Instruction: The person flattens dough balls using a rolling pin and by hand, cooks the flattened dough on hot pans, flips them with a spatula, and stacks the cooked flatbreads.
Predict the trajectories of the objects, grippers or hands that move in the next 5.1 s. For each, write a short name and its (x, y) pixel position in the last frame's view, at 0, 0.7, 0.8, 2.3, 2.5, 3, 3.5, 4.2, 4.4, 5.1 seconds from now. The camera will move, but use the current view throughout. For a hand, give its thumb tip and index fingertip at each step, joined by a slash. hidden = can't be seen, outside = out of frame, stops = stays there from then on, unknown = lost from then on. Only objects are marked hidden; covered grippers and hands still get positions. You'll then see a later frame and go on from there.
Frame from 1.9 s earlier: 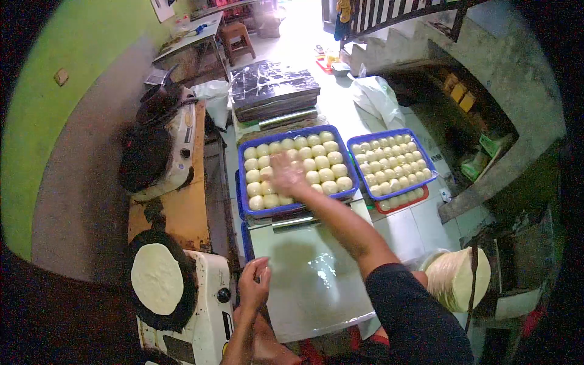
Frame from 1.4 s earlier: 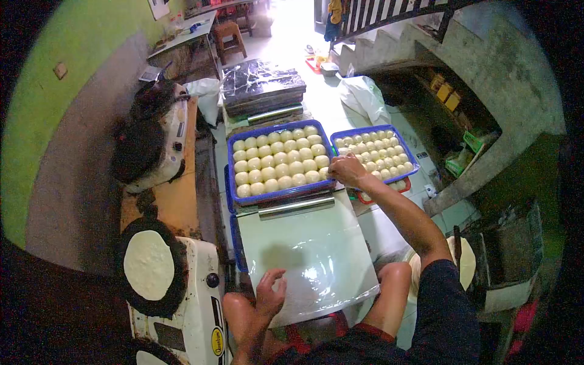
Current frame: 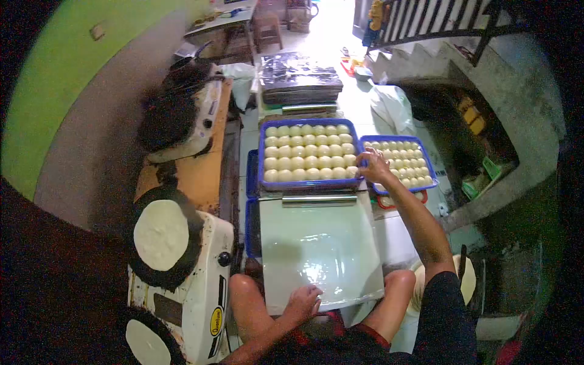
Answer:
steel rolling pin: (319, 198) (319, 198) (319, 198) (319, 198) (319, 198) (319, 198) (317, 235) (315, 249) (314, 248) (315, 244)
clear plastic sheet: (321, 255) (322, 255) (322, 249) (326, 232) (337, 233) (330, 257) (320, 257) (321, 262) (321, 262) (326, 259)
piece of pale dough: (352, 172) (344, 196) (341, 223) hidden hidden (320, 255) stops
left hand: (318, 303)/(319, 293) (313, 277)/(311, 273) (307, 257)/(304, 256) (331, 215)/(325, 213) (333, 212)/(329, 209) (315, 299)/(315, 295) (310, 312)/(314, 305) (309, 312)/(314, 307) (309, 313)/(314, 307) (311, 309)/(314, 304)
right hand: (356, 170)/(361, 167) (338, 206)/(345, 194) (336, 229)/(341, 215) (298, 264)/(311, 238) (297, 260)/(307, 232) (394, 226)/(392, 223) (311, 245)/(306, 227) (308, 262)/(301, 246) (306, 260)/(303, 244) (310, 259)/(306, 241)

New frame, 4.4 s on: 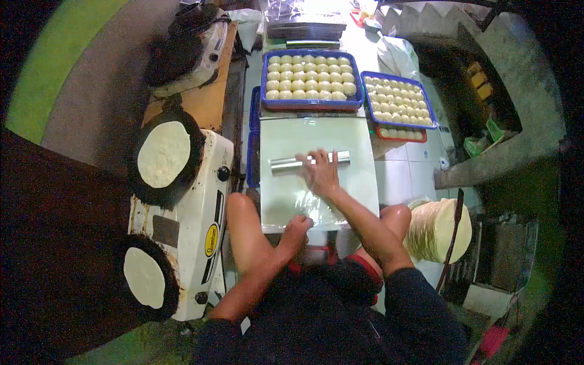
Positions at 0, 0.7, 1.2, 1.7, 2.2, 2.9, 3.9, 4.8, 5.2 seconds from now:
steel rolling pin: (310, 162) (312, 159) (314, 161) (320, 171) (320, 152) (310, 119) stops
long dark spatula: (454, 237) (454, 237) (454, 237) (454, 237) (454, 237) (451, 241) (191, 154) (231, 165) (177, 163)
round flatbread: (163, 154) (163, 154) (163, 154) (163, 154) (163, 154) (163, 154) (163, 154) (159, 162) (150, 163)
left hand: (303, 233)/(309, 226) (306, 229)/(309, 224) (304, 237)/(310, 225) (303, 234)/(310, 225) (311, 221)/(311, 215) unknown
right hand: (303, 172)/(299, 155) (306, 172)/(303, 153) (308, 155)/(310, 134) (307, 185)/(303, 178) (319, 156)/(306, 140) (444, 264)/(465, 260) (210, 160)/(201, 155) (257, 178)/(245, 171) (184, 173)/(174, 163)

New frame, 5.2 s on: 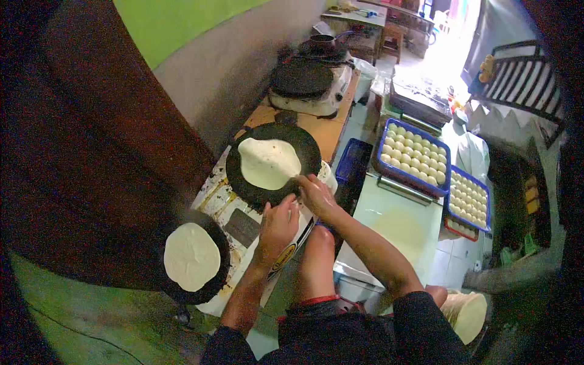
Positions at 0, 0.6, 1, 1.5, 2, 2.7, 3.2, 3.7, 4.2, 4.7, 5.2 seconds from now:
long dark spatula: (294, 177) (479, 328) (459, 343) (465, 330) (470, 326) stops
clear plastic sheet: (392, 237) (392, 237) (392, 237) (392, 237) (394, 244) (408, 191) (414, 162) stops
piece of pale dough: (398, 235) (398, 235) (398, 235) (398, 235) (398, 235) (398, 235) (397, 239) (396, 239) (396, 245) (373, 268) (268, 124)
round flatbread: (269, 163) (497, 308) (476, 320) (471, 318) stops
left hand: (296, 208)/(290, 195) (473, 295)/(468, 298) (475, 302)/(467, 306) (470, 301)/(467, 298) (427, 284)/(428, 277) (437, 153)/(438, 145) (392, 213)/(395, 201) (388, 217)/(393, 211) (390, 224)/(389, 234) (361, 253)/(360, 252) (250, 136)/(250, 138)
right hand: (303, 191)/(298, 177) (478, 348)/(488, 338) (463, 356)/(467, 349) (460, 353)/(459, 354) (451, 337)/(462, 333) (427, 224)/(425, 226) (401, 217)/(399, 210) (401, 221)/(399, 211) (420, 237)/(407, 221) (392, 247)/(372, 225) (294, 133)/(285, 119)

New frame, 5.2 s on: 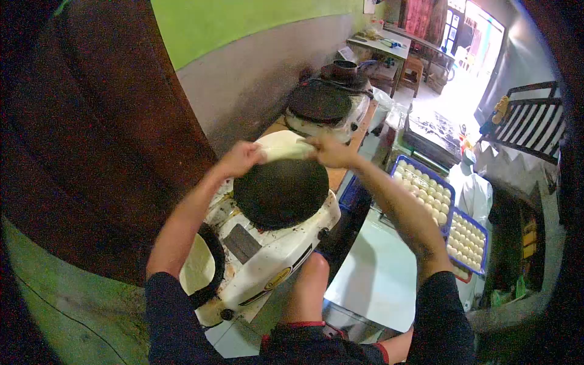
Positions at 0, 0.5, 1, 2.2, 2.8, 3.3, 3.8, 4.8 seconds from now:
steel rolling pin: (394, 222) (394, 222) (394, 222) (394, 222) (394, 222) (394, 222) (394, 222) (382, 278)
clear plastic sheet: (422, 196) (422, 196) (422, 196) (404, 221) (406, 227) (423, 238) (391, 276) (385, 276)
piece of pale dough: (284, 147) (284, 185) stops
piece of pale dough: (442, 219) (442, 219) (442, 219) (439, 218) (425, 246) (408, 261) (392, 275) (392, 275)
left hand: (264, 155)/(264, 157) (279, 178)/(276, 167) (319, 218)/(320, 211) (378, 209)/(375, 200) (389, 209)/(384, 209) (415, 230)/(413, 227) (382, 285)/(381, 284) (359, 309)/(364, 309)
right hand: (308, 160)/(301, 144) (282, 180)/(284, 168) (356, 235)/(353, 225) (443, 216)/(446, 215) (425, 245)/(427, 240) (377, 267)/(395, 249) (427, 280)/(428, 276) (376, 286)/(386, 270)

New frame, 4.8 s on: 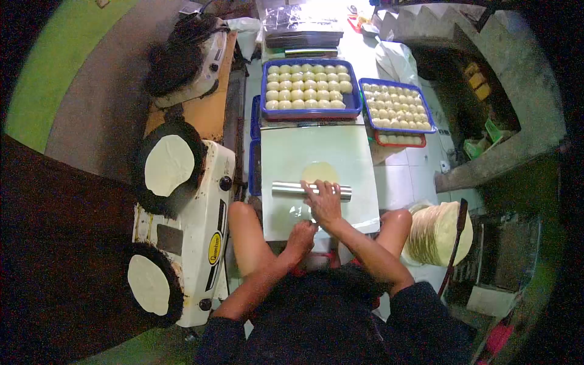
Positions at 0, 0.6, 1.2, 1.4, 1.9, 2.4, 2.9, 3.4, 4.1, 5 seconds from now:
steel rolling pin: (312, 191) (317, 175) (321, 173) (321, 172) (316, 174) (321, 171) (315, 130) stops
long dark spatula: (456, 245) (456, 245) (456, 245) (456, 245) (456, 245) (456, 245) (456, 245) (457, 246) (190, 292) (140, 293)
round flatbread: (149, 284) (149, 284) (149, 284) (149, 284) (149, 284) (149, 284) (149, 284) (149, 284) (149, 284) (135, 293)
left hand: (309, 233)/(313, 230) (307, 236)/(311, 234) (309, 234)/(311, 231) (310, 236)/(312, 232) (306, 237)/(309, 232) (313, 238)/(314, 232) (323, 180)/(316, 158) (323, 190)/(316, 169) (228, 283)/(223, 277) (226, 301)/(223, 292)
right hand: (308, 202)/(305, 182) (307, 174)/(312, 163) (313, 178)/(312, 167) (315, 165)/(315, 163) (302, 185)/(292, 169) (323, 181)/(310, 162) (349, 154)/(359, 129) (448, 273)/(459, 264) (212, 300)/(201, 294) (154, 294)/(148, 290)

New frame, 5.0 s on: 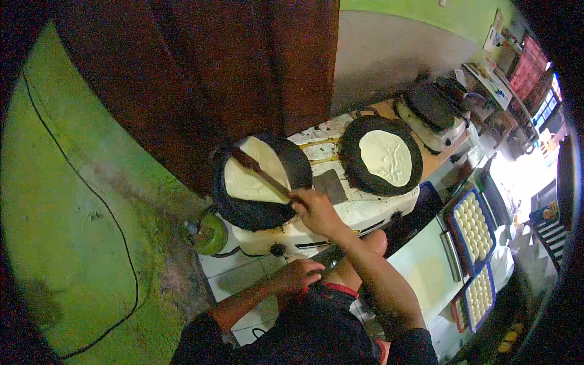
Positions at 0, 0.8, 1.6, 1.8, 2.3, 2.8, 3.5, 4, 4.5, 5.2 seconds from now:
long dark spatula: (274, 184) (347, 214) (422, 281) outside outside outside outside outside outside hidden
clear plastic sheet: (422, 274) (422, 274) (422, 274) (422, 274) (422, 274) (422, 274) (418, 284) (449, 271) (479, 239) (479, 239)
round flatbread: (255, 172) (264, 169) (426, 242) (457, 363) outside outside outside outside outside hidden
left hand: (319, 277)/(322, 268) (264, 185)/(285, 163) (406, 208)/(411, 206) (441, 328)/(442, 327) outside outside (398, 309)/(410, 305) (480, 245)/(483, 241) (437, 264)/(444, 257) (422, 268)/(418, 269)
right hand: (297, 207)/(294, 197) (373, 237)/(366, 224) (425, 317)/(437, 301) outside outside outside outside (442, 306)/(441, 305) (434, 259)/(434, 259) (441, 279)/(435, 266)

